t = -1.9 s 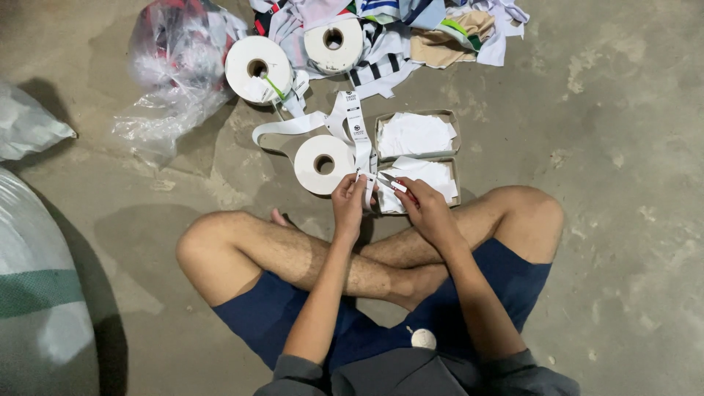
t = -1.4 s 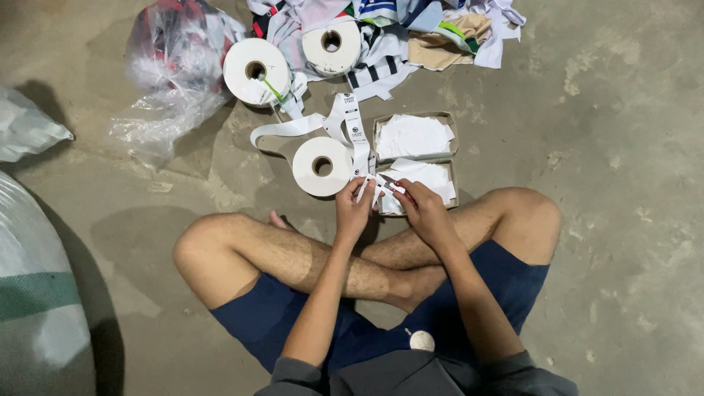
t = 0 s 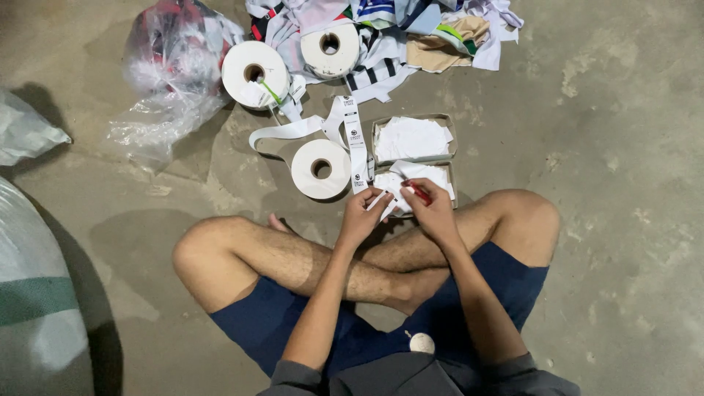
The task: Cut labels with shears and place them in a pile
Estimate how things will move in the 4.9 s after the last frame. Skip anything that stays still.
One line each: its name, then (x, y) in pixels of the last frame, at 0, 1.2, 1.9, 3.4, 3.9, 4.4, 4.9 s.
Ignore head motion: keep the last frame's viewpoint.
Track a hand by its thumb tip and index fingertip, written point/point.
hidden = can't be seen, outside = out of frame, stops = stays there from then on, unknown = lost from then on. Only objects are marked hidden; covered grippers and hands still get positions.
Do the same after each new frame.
red thread shears: (416, 190) (420, 175) (435, 175) (430, 179) stops
left hand: (391, 194)/(392, 196) (379, 196)/(385, 191) (392, 201)/(375, 169) (383, 191)/(387, 186) stops
right hand: (401, 190)/(405, 181) (415, 174)/(404, 191) (403, 193)/(431, 194) (395, 195)/(425, 198) stops

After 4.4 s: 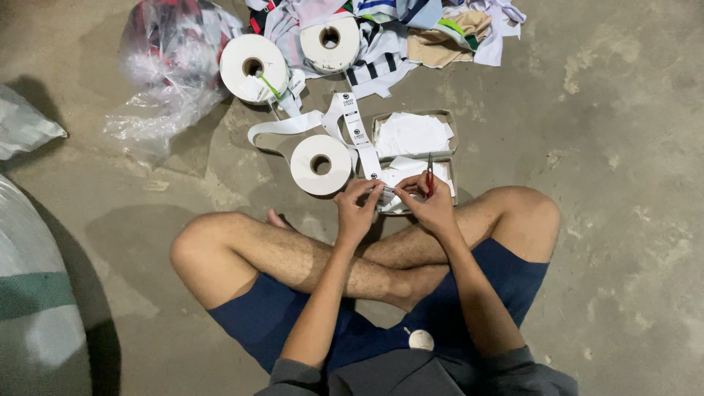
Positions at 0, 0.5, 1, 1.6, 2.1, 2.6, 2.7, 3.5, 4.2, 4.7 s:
red thread shears: (430, 176) (426, 176) (433, 174) (399, 187) (397, 186) (396, 185) (396, 185) (395, 183) (426, 182) (470, 149)
bunch of cut white labels: hidden hidden hidden hidden (377, 186) (380, 185) (380, 185) (382, 191) (392, 195) (455, 142)
left hand: (381, 185)/(384, 184) (382, 186)/(385, 185) (389, 189)/(386, 183) (357, 176)/(360, 175) (365, 177)/(368, 176) (368, 179)/(373, 175) (369, 179)/(373, 176) (376, 183)/(378, 179) (381, 186)/(380, 184) (361, 179)/(362, 174)
right hand: (396, 191)/(424, 194) (395, 192)/(422, 195) (399, 189)/(426, 191) (398, 196)/(400, 183) (394, 196)/(397, 180) (397, 195)/(398, 182) (396, 194)/(397, 182) (394, 195)/(397, 181) (405, 180)/(407, 179) (457, 143)/(462, 143)

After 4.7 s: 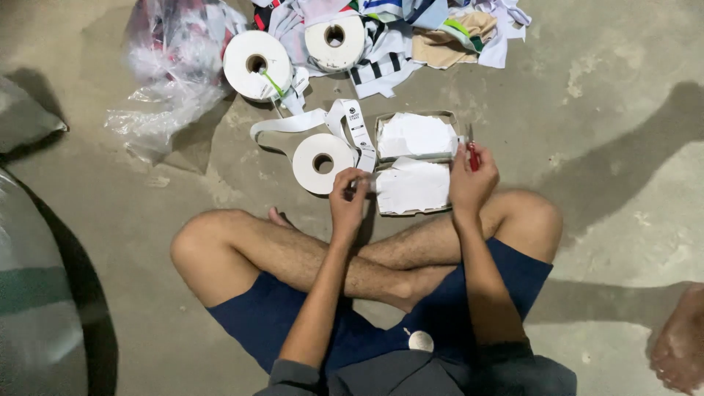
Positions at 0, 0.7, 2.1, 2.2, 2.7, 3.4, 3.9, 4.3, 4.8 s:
red thread shears: (473, 152) (437, 175) (429, 185) (432, 184) (432, 184) (434, 180) (431, 181) (436, 178) (404, 183)
left hand: (364, 180)/(365, 174) (390, 203)/(401, 197) (388, 186)/(385, 188) (388, 188)/(383, 188) (386, 186)/(386, 184) (385, 187)/(387, 184) (390, 189)/(391, 188) (387, 187)/(389, 184) (359, 177)/(361, 174)
right hand: (461, 146)/(465, 145) (407, 178)/(425, 196) (393, 192)/(422, 204) (400, 190)/(428, 204) (399, 191)/(427, 205) (401, 191)/(429, 203) (396, 191)/(425, 202) (401, 190)/(429, 199) (404, 190)/(405, 186)

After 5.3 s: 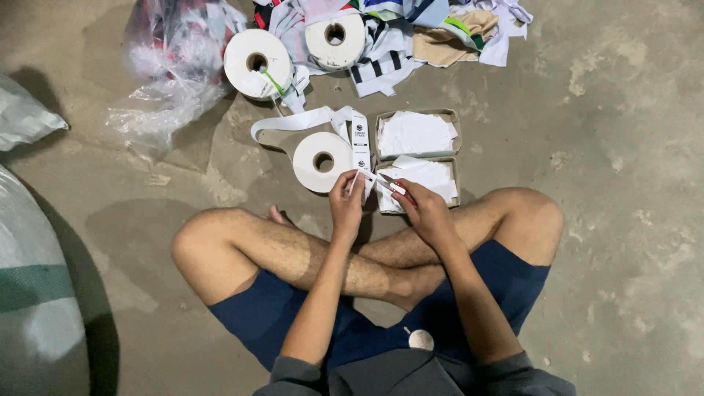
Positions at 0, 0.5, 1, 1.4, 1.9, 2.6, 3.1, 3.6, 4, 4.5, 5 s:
red thread shears: (396, 187) (397, 183) (397, 184) (399, 186) (398, 185) (418, 187) (485, 149) (437, 149) (456, 172) (423, 184) (437, 182)
bunch of cut white labels: hidden (377, 185) (378, 186) (382, 189) (381, 191) (386, 198) (460, 142) (439, 134) hidden hidden hidden
left hand: (360, 175)/(361, 173) (370, 177)/(371, 174) (374, 179)/(374, 175) (377, 180)/(378, 175) (380, 182)/(378, 175) (389, 189)/(388, 187) (363, 180)/(363, 175) (381, 196)/(390, 192) (395, 213)/(404, 218) (377, 184)/(377, 173) (395, 196)/(393, 180)
right hand: (395, 196)/(397, 180) (395, 193)/(401, 179) (395, 195)/(399, 180) (396, 194)/(400, 180) (395, 195)/(399, 181) (398, 191)/(402, 186) (471, 145)/(469, 148) (432, 147)/(428, 164) (414, 181)/(443, 191) (392, 208)/(423, 210) (401, 193)/(429, 201)

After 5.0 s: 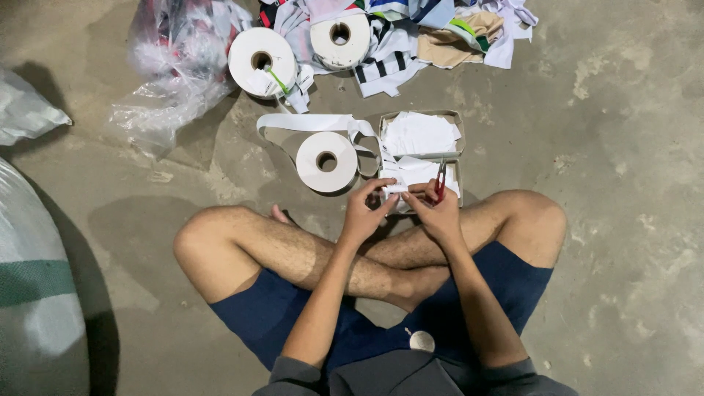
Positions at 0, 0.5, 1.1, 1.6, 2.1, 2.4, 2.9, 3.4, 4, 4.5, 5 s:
red thread shears: (440, 183) (439, 184) (440, 182) (441, 182) (442, 182) (449, 180) (398, 185) stops
printed white label strip: (365, 132) (365, 133) (372, 141) (372, 142) (374, 143) (375, 145) (368, 148) stops
left hand: (399, 196)/(397, 180) (395, 191)/(396, 187) (393, 190)/(391, 184) (391, 189)/(391, 187) (391, 186)/(393, 185) (395, 191)/(393, 185) (357, 173)/(361, 172) (362, 176)/(366, 173) (371, 177)/(373, 175) (375, 181)/(377, 178) (379, 180)/(381, 177)
right hand: (404, 193)/(432, 201) (402, 191)/(433, 205) (402, 191)/(432, 203) (401, 192)/(432, 206) (401, 191)/(431, 204) (407, 189)/(434, 200) (399, 197)/(402, 187) (393, 197)/(395, 182) (396, 196)/(403, 182) stops

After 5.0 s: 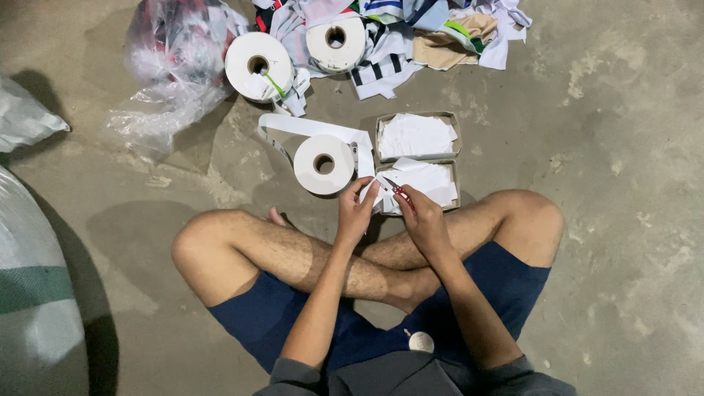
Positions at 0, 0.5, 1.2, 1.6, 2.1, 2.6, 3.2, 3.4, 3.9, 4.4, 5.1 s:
red thread shears: (398, 189) (399, 188) (459, 175) (425, 176) (415, 178) (413, 192) (440, 183) stops
bunch of cut white labels: (380, 190) (380, 194) (417, 177) hidden hidden hidden hidden hidden hidden hidden hidden
left hand: (377, 182)/(379, 179) (381, 184)/(382, 180) (370, 180)/(369, 183) (354, 175)/(356, 176) (346, 174)/(347, 172) (380, 188)/(374, 189) (398, 211)/(391, 202) (384, 193)/(384, 185) (391, 196)/(385, 180) (389, 191)/(387, 185) (385, 189)/(385, 185)
right hand: (395, 196)/(401, 185) (394, 198)/(401, 185) (442, 167)/(440, 171) (422, 175)/(432, 180) (407, 192)/(421, 191) (392, 190)/(399, 207) (403, 188)/(429, 192) (399, 193)/(428, 196) stops

